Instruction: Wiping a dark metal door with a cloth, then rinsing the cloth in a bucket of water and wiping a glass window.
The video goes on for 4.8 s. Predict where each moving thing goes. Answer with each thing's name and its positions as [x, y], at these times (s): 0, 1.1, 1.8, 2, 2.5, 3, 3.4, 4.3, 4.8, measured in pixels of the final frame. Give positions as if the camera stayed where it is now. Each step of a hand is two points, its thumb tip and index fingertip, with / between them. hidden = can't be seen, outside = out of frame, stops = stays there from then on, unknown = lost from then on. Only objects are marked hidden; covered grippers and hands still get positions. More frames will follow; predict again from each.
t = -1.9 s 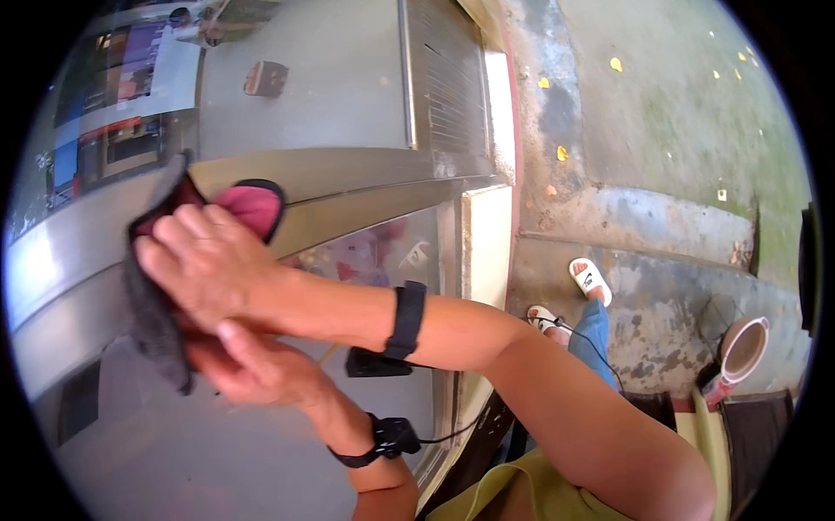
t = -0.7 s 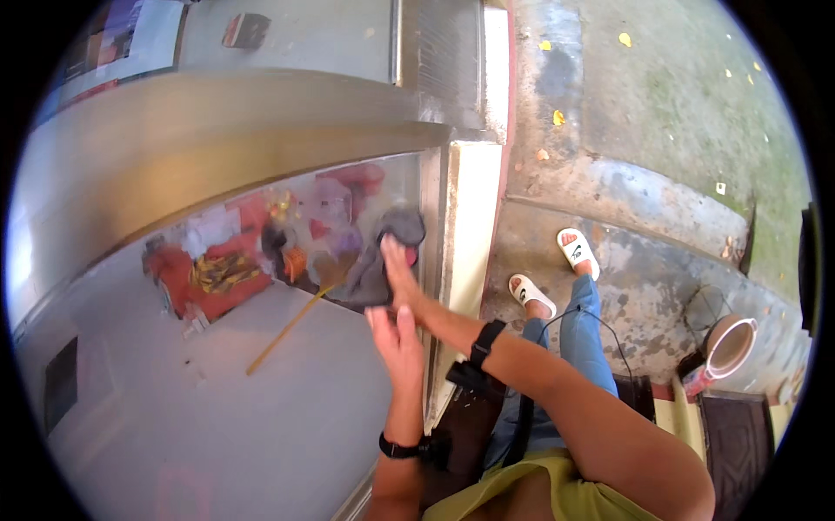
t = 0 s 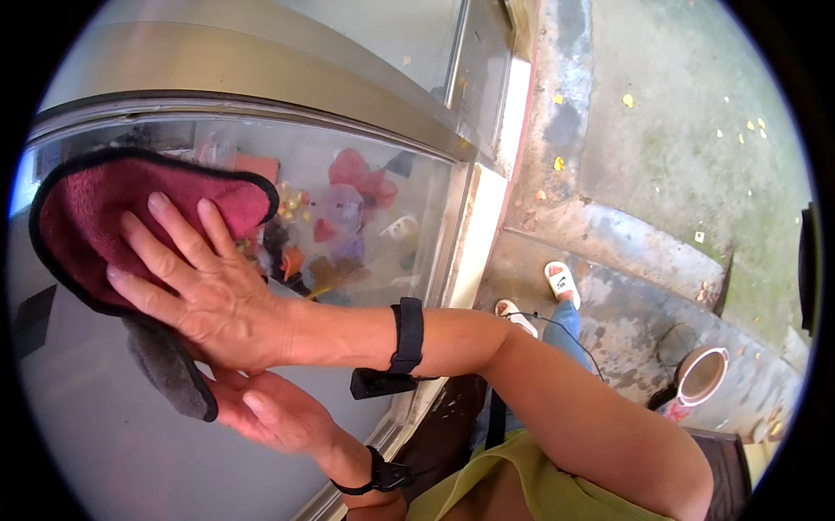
pink and gray cleaning cloth: [137, 241] [368, 274] [390, 306] [355, 398] [321, 405] [278, 410] [248, 414] [252, 519] [322, 481]
left hand: [255, 368]/[211, 334] [382, 327]/[366, 306] [416, 337]/[403, 326] [374, 422]/[358, 409] [358, 372]/[336, 357] [337, 437]/[326, 423] [313, 452]/[277, 438] outside [321, 484]/[315, 470]
right hand: [189, 315]/[133, 269] [357, 275]/[371, 235] [386, 333]/[391, 296] [339, 416]/[337, 388] [333, 378]/[305, 307] [271, 415]/[244, 389] [267, 421]/[244, 377] outside [337, 479]/[321, 487]

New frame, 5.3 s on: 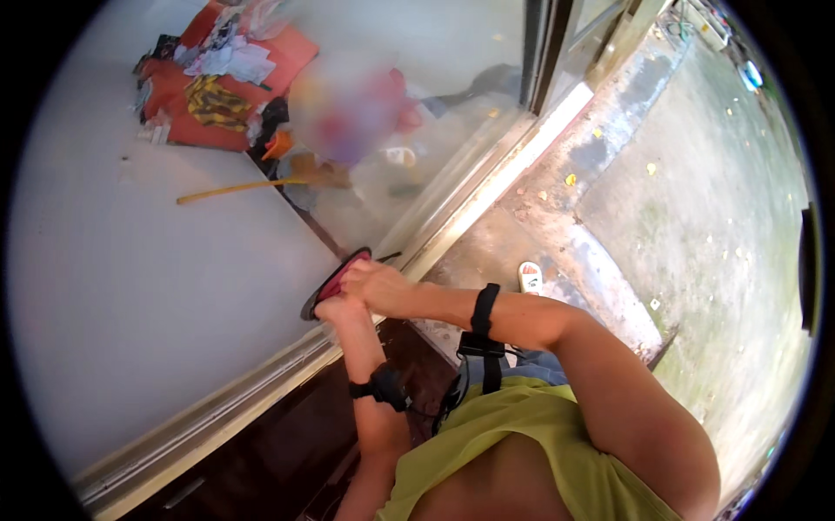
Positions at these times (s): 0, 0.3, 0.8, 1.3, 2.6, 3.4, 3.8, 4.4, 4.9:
pink and gray cleaning cloth: [334, 283] [431, 183] [446, 197] [316, 345] [400, 262] [480, 182] [498, 160] [522, 124] [447, 212]
left hand: [309, 288]/[316, 262] [399, 180]/[418, 154] [416, 188]/[423, 169] [308, 333]/[311, 322] [408, 263]/[406, 264] [488, 193]/[485, 194] [488, 169]/[493, 172] [513, 161]/[510, 133] [452, 246]/[445, 213]
right hand: [358, 296]/[346, 290] [441, 187]/[429, 177] [448, 189]/[450, 189] [326, 335]/[332, 336] [458, 280]/[453, 275] [494, 187]/[490, 183] [510, 147]/[513, 149] [516, 136]/[517, 120] [439, 221]/[434, 211]

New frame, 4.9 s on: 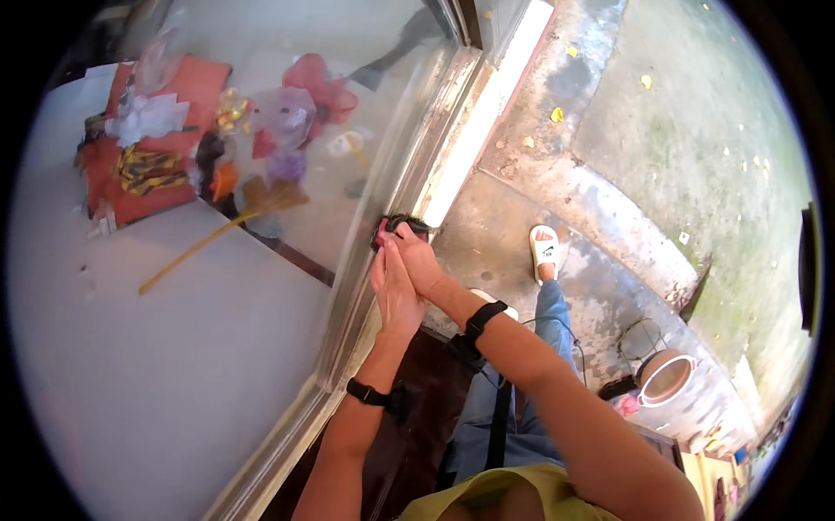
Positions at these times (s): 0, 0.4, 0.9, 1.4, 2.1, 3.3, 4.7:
pink and gray cleaning cloth: [395, 229] [431, 135] [442, 135] [399, 219] [451, 114] [333, 378] [453, 96]
left hand: [415, 273]/[389, 236] [461, 183]/[425, 141] [455, 202]/[419, 157] [430, 264]/[397, 232] [463, 172]/[438, 131] [363, 393]/[341, 377] [496, 131]/[459, 90]
right hand: [388, 244]/[379, 232] [426, 149]/[427, 141] [432, 162]/[429, 155] [406, 236]/[405, 230] [447, 127]/[445, 106] [345, 391]/[343, 387] [470, 78]/[463, 66]

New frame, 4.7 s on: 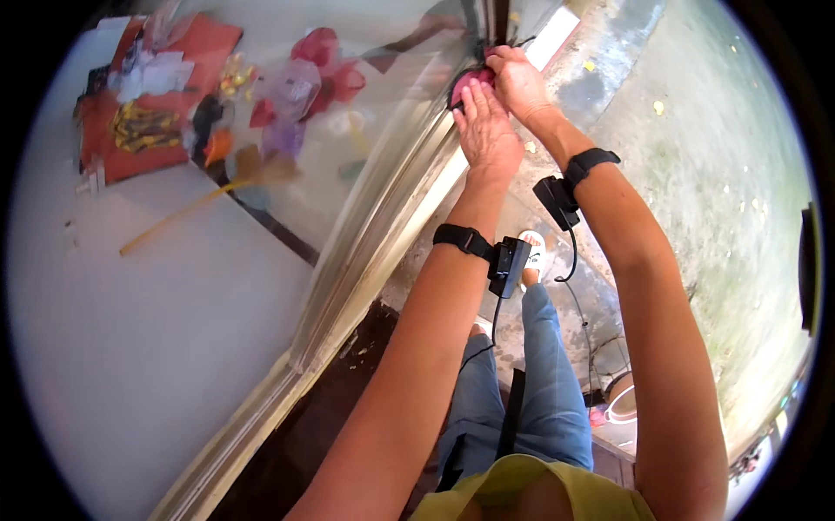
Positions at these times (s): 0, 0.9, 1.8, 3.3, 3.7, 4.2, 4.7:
pink and gray cleaning cloth: [472, 83] [326, 335] [330, 323] [394, 205] [346, 299] [313, 349] [322, 338]
left hand: [510, 126]/[479, 79] [350, 353]/[328, 335] unknown
right hand: [492, 69]/[487, 55] [322, 346]/[321, 342] [338, 322]/[338, 315] [398, 203]/[395, 188] [349, 296]/[345, 287] [315, 357]/[315, 350] [328, 331]/[328, 324]

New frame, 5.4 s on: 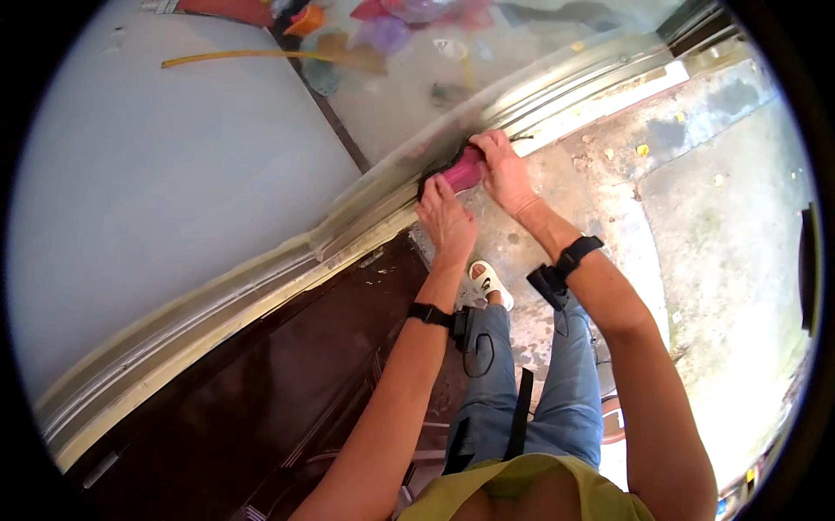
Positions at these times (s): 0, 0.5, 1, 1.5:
pink and gray cleaning cloth: [459, 171] [429, 205] [454, 220] [462, 162]
left hand: [465, 204]/[441, 170] [421, 208]/[415, 197] [437, 216]/[432, 210] [430, 164]/[446, 158]
right hand: [486, 158]/[474, 136] [457, 237]/[447, 218] [487, 209]/[493, 208] [474, 147]/[472, 136]

